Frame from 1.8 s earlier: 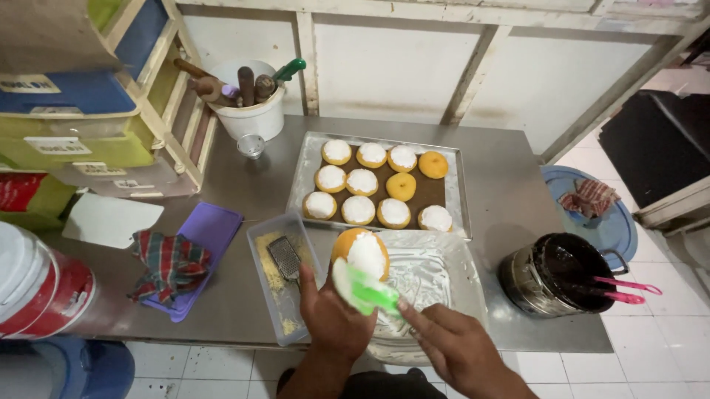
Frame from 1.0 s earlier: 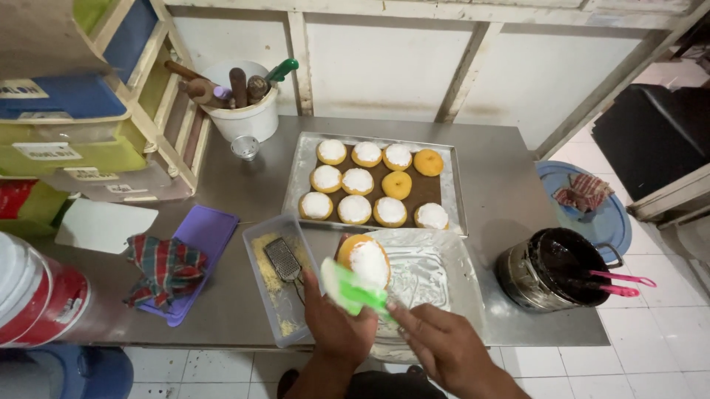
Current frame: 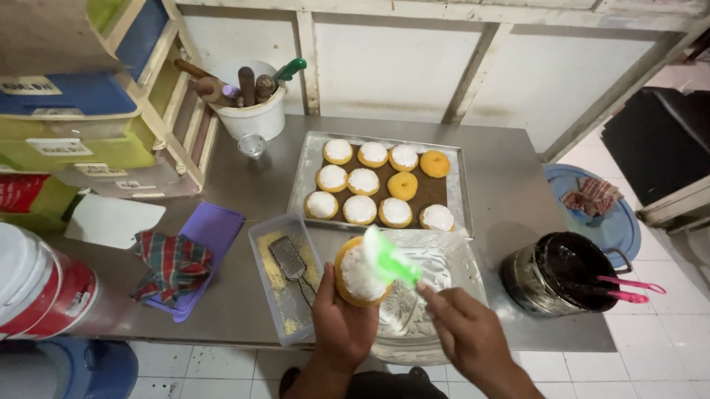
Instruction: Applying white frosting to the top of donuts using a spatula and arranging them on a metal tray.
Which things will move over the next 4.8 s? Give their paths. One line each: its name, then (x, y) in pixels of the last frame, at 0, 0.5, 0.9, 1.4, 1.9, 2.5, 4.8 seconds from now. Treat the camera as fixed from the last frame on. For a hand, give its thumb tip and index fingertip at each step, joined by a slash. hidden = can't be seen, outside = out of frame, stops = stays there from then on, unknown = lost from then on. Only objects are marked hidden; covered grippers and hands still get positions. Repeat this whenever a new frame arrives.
green spatula: (399, 266) (406, 267) (394, 278) (399, 263) (409, 256) (399, 289) hidden
round yellow donut: (362, 273) (358, 264) (354, 263) (354, 267) (366, 276) (354, 269) (442, 186)
left hand: (328, 264)/(354, 241) (322, 260)/(350, 236) (318, 262)/(343, 238) (321, 264)/(346, 238) (330, 265)/(362, 240) (326, 258)/(356, 236) (432, 176)/(431, 184)
right hand: (433, 310)/(422, 283) (433, 313)/(427, 287) (427, 314)/(417, 290) (432, 310)/(423, 281) (445, 304)/(435, 272) (435, 326)/(426, 300) unknown

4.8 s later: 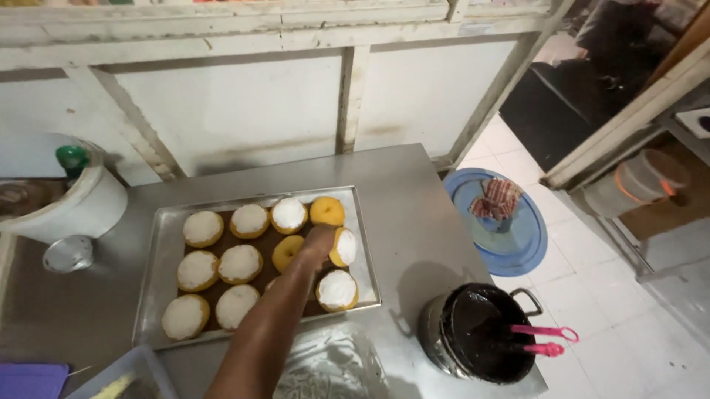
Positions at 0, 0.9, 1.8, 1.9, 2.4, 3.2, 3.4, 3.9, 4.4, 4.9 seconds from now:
round yellow donut: (327, 212) (329, 211) (262, 198) (197, 250) outside outside outside outside outside outside
left hand: (336, 228)/(338, 233) (325, 204)/(328, 180) (275, 193)/(275, 170) (198, 226)/(209, 213) outside outside outside outside outside outside

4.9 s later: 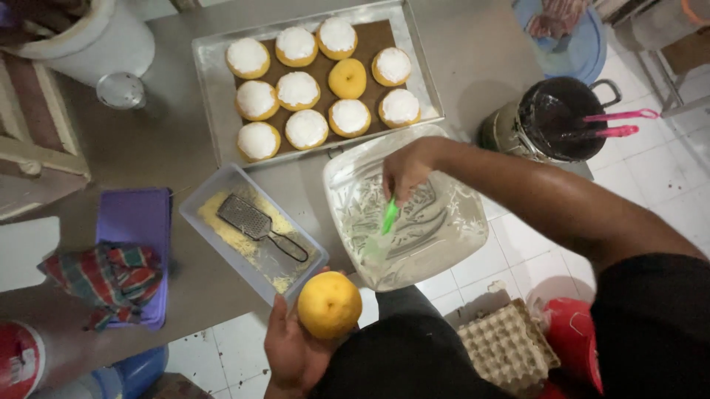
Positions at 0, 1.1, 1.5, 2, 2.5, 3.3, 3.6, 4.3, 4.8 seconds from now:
green spatula: (388, 219) (326, 281) (389, 253) (324, 297) (324, 265) (321, 266) (305, 292) (347, 275) (355, 287)
round yellow donut: (330, 305) (288, 263) (273, 262) (266, 270) (256, 273) (266, 278) (269, 279) (269, 294) (284, 297)
left hand: (278, 296)/(325, 271) (234, 249)/(277, 214) (212, 257)/(255, 216) (171, 271)/(241, 215) (164, 275)/(234, 225) (204, 274)/(254, 226) (205, 282)/(255, 226) (206, 286)/(260, 241) (228, 268)/(294, 244)
right hand: (399, 204)/(394, 204) (387, 334)/(358, 314) (433, 317)/(423, 281) (366, 341)/(355, 320) (367, 314)/(353, 295) (368, 318)/(355, 297) (362, 348)/(339, 326) (381, 338)/(370, 316) (408, 339)/(391, 325)

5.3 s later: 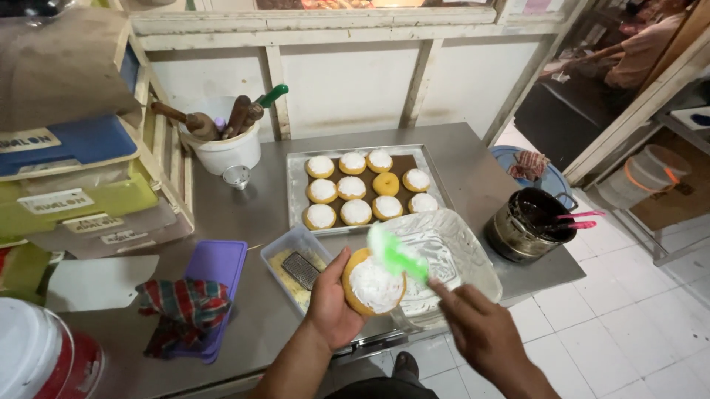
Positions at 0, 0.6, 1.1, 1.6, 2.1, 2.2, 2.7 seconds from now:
green spatula: (406, 263) (391, 301) (391, 288) (409, 265) (406, 252) (390, 274) (408, 247)
round yellow donut: (374, 283) (365, 268) (353, 273) (356, 275) (367, 285) (367, 291) (374, 276)
left hand: (347, 248)/(387, 248) (305, 249)/(359, 236) (318, 256)/(354, 237) (319, 261)/(352, 233) (336, 261)/(369, 247) (339, 261)/(372, 247) (342, 254)/(374, 240)
right hand: (445, 308)/(435, 279) (427, 340)/(414, 319) (426, 331)/(417, 307) (438, 320)/(432, 286) (446, 302)/(432, 275) (437, 309)/(421, 285) (440, 299)/(428, 268)

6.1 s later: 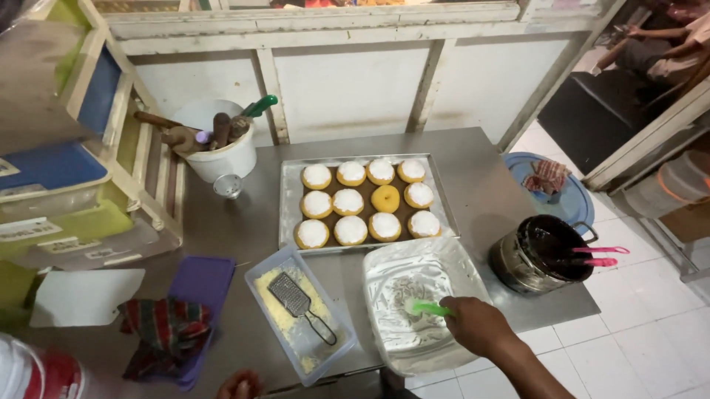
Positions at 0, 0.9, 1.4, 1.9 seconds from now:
round yellow donut: (385, 198) (389, 193) (380, 198) (480, 220)
left hand: (245, 376)/(249, 366) (404, 200)/(385, 177) (392, 206)/(380, 183) (490, 244)/(490, 200)

